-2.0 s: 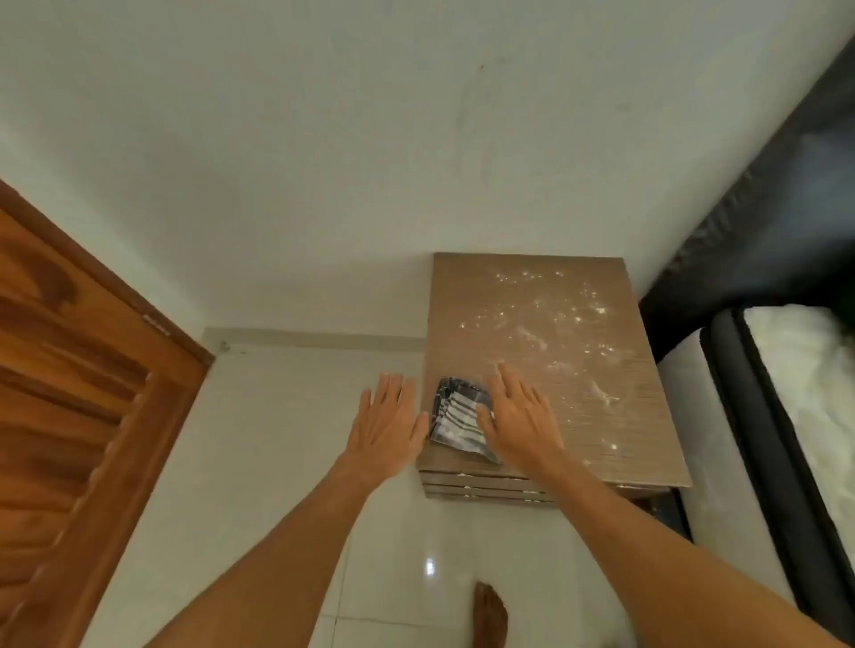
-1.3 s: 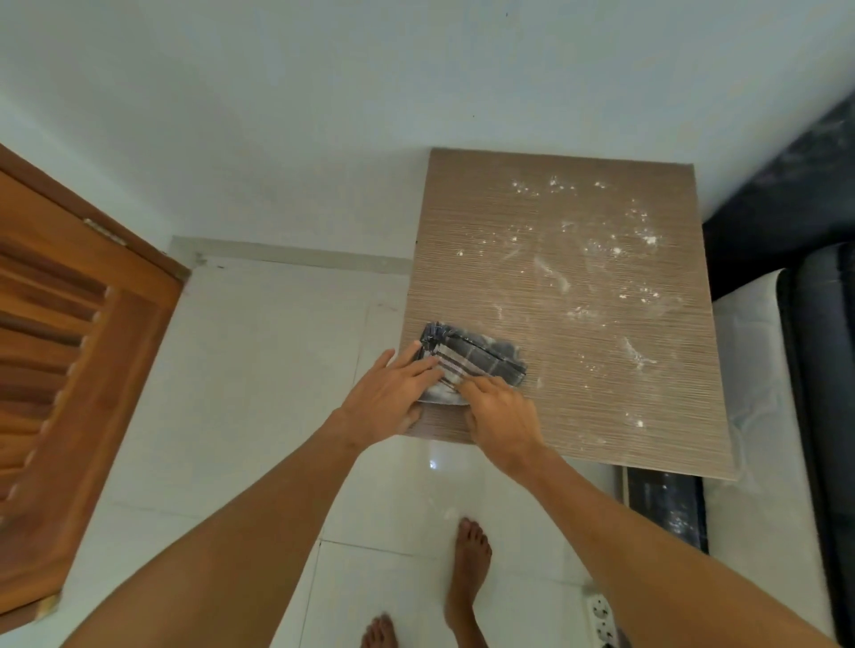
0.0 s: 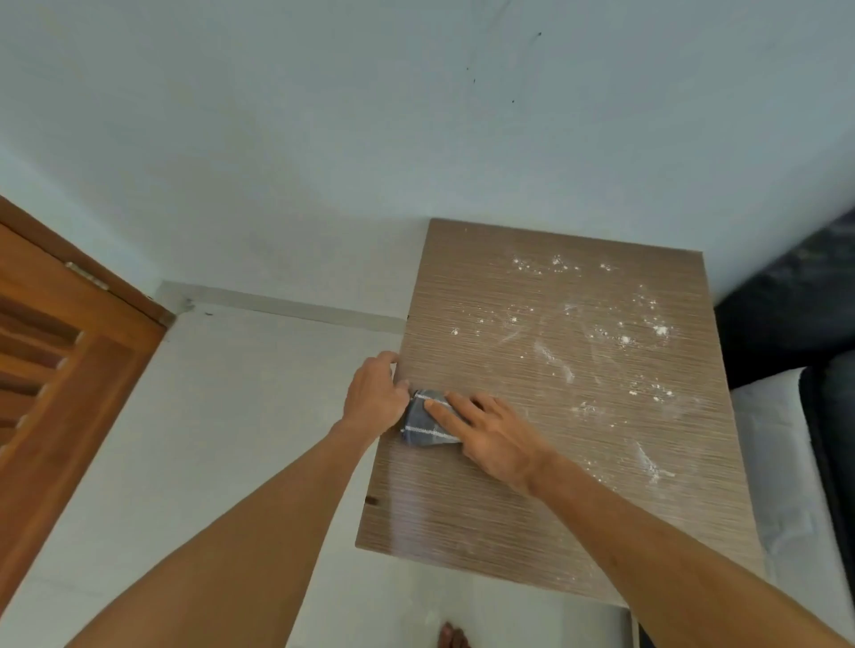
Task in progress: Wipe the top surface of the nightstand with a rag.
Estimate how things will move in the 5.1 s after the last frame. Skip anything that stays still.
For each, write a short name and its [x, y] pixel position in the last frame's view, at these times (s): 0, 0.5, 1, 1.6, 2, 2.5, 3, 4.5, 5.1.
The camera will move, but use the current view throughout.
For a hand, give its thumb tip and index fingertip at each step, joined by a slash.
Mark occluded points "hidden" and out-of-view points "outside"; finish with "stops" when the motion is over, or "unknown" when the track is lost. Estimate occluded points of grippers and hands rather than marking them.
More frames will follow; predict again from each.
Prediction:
gray plaid rag: [433, 420] [466, 232] [450, 247] [439, 314] [407, 412] [386, 520] [422, 530] [511, 242] [500, 335]
left hand: [406, 376]/[400, 355] [424, 358]/[408, 312] [423, 359]/[404, 311] [407, 366]/[404, 339] [381, 434]/[387, 423] [356, 486]/[372, 476] [356, 516]/[369, 501] [485, 365]/[472, 323] [462, 368]/[463, 325]
right hand: [466, 437]/[438, 397] [494, 254]/[480, 216] [456, 252]/[455, 230] [447, 325]/[449, 285] [419, 430]/[416, 391] [404, 539]/[394, 492] [440, 542]/[432, 491] [516, 250]/[515, 227] [510, 351]/[506, 318]

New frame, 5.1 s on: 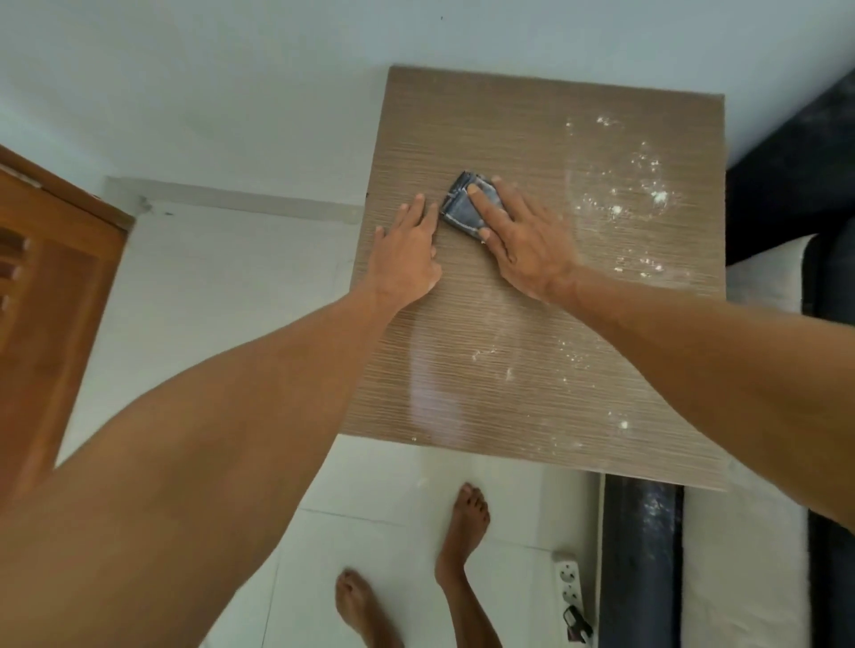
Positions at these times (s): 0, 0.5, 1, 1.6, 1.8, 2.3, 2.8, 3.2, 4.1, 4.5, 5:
gray plaid rag: [470, 207] [441, 344] [408, 455] [415, 444] [445, 421] [572, 162] [567, 105] [543, 184] [477, 461] [496, 443] [601, 322]
left hand: [429, 249]/[430, 199] [411, 294]/[420, 245] [395, 349]/[406, 298] [387, 364]/[402, 314] [414, 353]/[415, 314] [507, 257]/[494, 205] [514, 233]/[502, 181] [509, 238]/[499, 186] [483, 328]/[485, 277] [471, 353]/[476, 303] [532, 337]/[527, 296]
right hand: [483, 227]/[479, 188] [452, 372]/[436, 335] [435, 477]/[391, 446] [438, 461]/[401, 430] [469, 434]/[428, 401] [595, 178]/[574, 135] [569, 126]/[571, 82] [548, 208]/[549, 164] [507, 485]/[459, 450] [521, 472]/[483, 429] [622, 345]/[586, 297]

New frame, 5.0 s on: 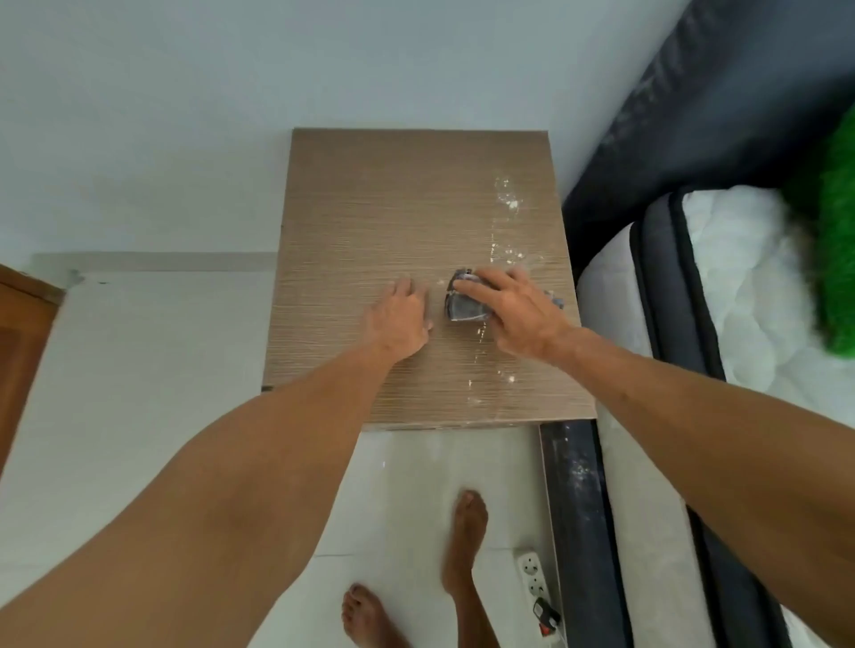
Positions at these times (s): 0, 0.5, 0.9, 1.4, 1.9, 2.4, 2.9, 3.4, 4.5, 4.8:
gray plaid rag: [473, 298] [503, 148] [489, 162] [474, 259] [448, 381] [475, 368] [518, 324] [536, 161] [535, 332] [533, 412]
left hand: [429, 322]/[422, 292] [472, 257]/[461, 217] [472, 255]/[461, 213] [443, 273]/[446, 226] [427, 334]/[434, 285] [424, 355]/[430, 307] [475, 337]/[470, 293] [509, 260]/[500, 216] [496, 290]/[493, 244] [493, 338]/[493, 288]
right hand: [493, 314]/[458, 280] [521, 162]/[503, 126] [495, 176]/[492, 150] [486, 285]/[478, 251] [477, 411]/[443, 372] [503, 388]/[470, 353] [545, 345]/[507, 307] [552, 177]/[538, 142] [551, 373]/[535, 321] [563, 451]/[521, 401]

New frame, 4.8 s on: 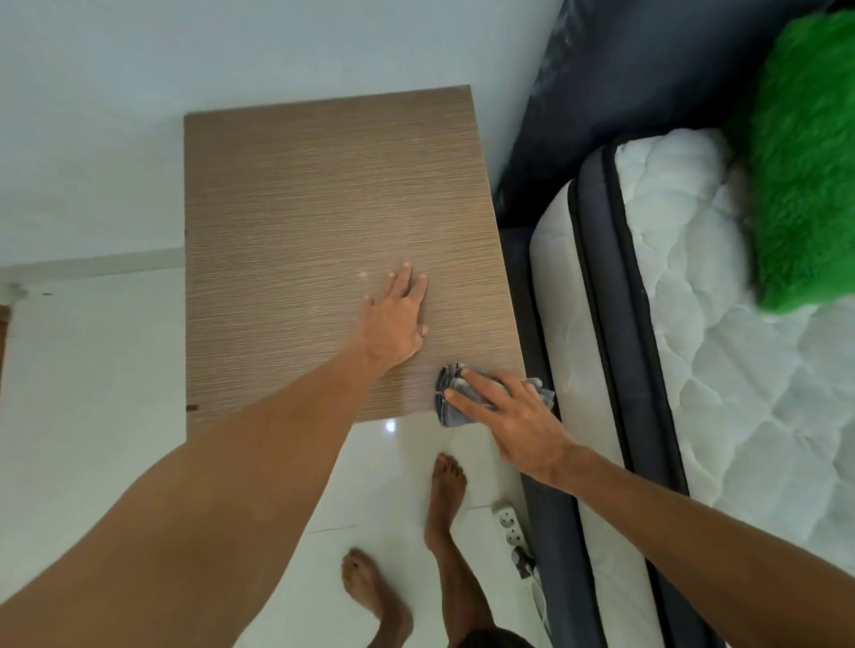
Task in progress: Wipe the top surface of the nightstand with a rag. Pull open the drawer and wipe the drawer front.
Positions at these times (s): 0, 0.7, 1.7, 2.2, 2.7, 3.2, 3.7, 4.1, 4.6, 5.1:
gray plaid rag: [468, 397] [433, 424] [404, 393] [297, 422] [228, 454] [322, 427] [457, 410] [505, 455] [373, 475] [259, 453]
left hand: [422, 326]/[418, 272] [393, 399]/[392, 342] [333, 470]/[340, 407] [220, 488]/[206, 440] [227, 480]/[226, 450] [282, 480]/[288, 449] [326, 442]/[333, 418] [320, 479]/[327, 455] [242, 476]/[237, 436] [229, 488]/[232, 461]
right hand: [501, 431]/[452, 389] [461, 453]/[429, 419] [392, 410]/[407, 374] [308, 451]/[293, 422] [250, 476]/[227, 462] [341, 441]/[324, 429] [476, 429]/[463, 419] [511, 449]/[526, 432] [376, 475]/[382, 454] [266, 472]/[258, 444]

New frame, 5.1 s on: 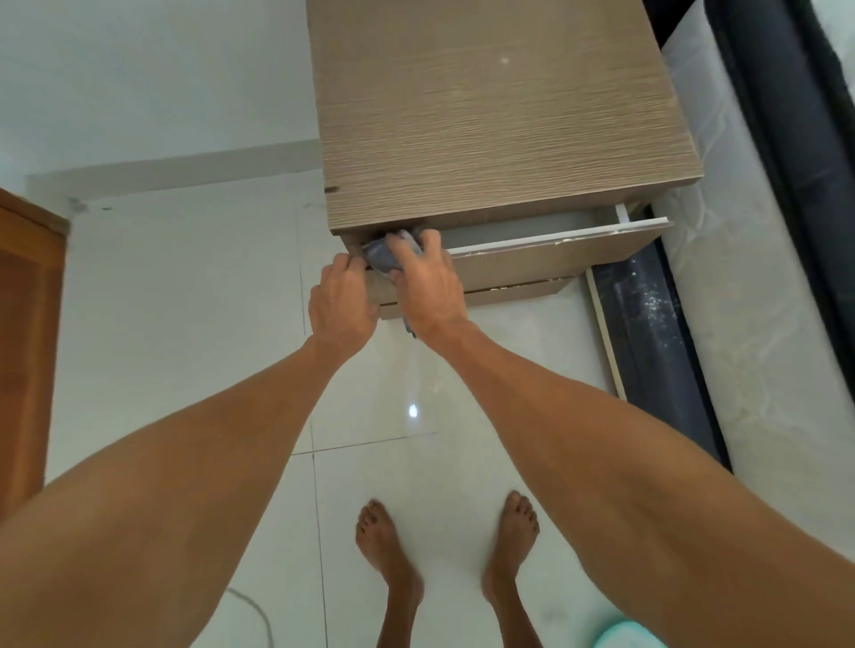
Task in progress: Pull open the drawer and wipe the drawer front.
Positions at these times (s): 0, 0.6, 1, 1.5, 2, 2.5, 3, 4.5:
gray plaid rag: [394, 255] [506, 240] [630, 225] [686, 269] [599, 298] [484, 296] [372, 257] [406, 261]
wood-grain drawer: [501, 267] [487, 266] [504, 266] [505, 265] [498, 263] [498, 250] [487, 271] [500, 269]
left hand: [359, 298]/[360, 272] [458, 286]/[457, 244] [472, 288]/[467, 247] [414, 289]/[386, 259] [363, 265]/[345, 256] [359, 256]/[350, 248] [340, 256]/[344, 248] [398, 248]/[400, 232]
right hand: [401, 277]/[393, 245] [524, 279]/[513, 224] [639, 260]/[638, 207] [694, 273]/[717, 249] [609, 290]/[630, 273] [487, 293]/[497, 264] [379, 274]/[371, 262] [422, 269]/[409, 264]

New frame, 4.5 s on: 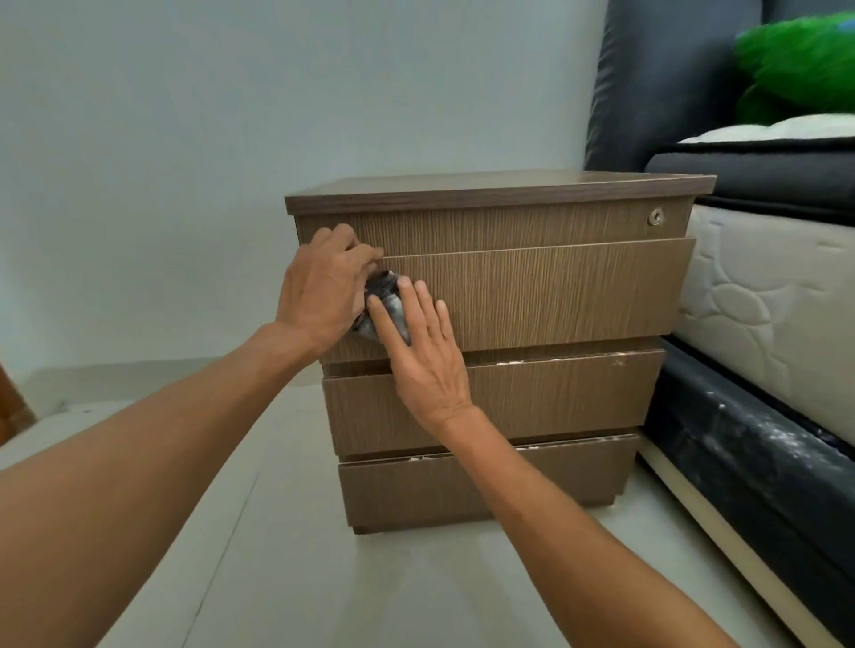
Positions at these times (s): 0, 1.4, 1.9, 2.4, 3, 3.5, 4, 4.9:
gray plaid rag: [382, 307] [451, 360] [347, 379] [497, 374] [693, 384] [464, 393] [666, 396] [382, 433]
wood-grain drawer: [500, 401] [517, 401] [505, 415] [484, 416] [491, 415] [506, 414] [484, 418] [513, 414]
left hand: [370, 261]/[375, 251] [327, 404]/[328, 373] [318, 411]/[323, 389] [401, 398]/[401, 384] [415, 394]/[415, 391] [422, 383]/[417, 384] [421, 383]/[418, 387] [390, 376]/[421, 389]
right hand: [404, 340]/[384, 298] [457, 359]/[473, 300] [332, 411]/[348, 362] [492, 394]/[505, 357] [699, 382]/[720, 365] [457, 434]/[460, 386] [671, 389]/[692, 368] [370, 443]/[378, 415]

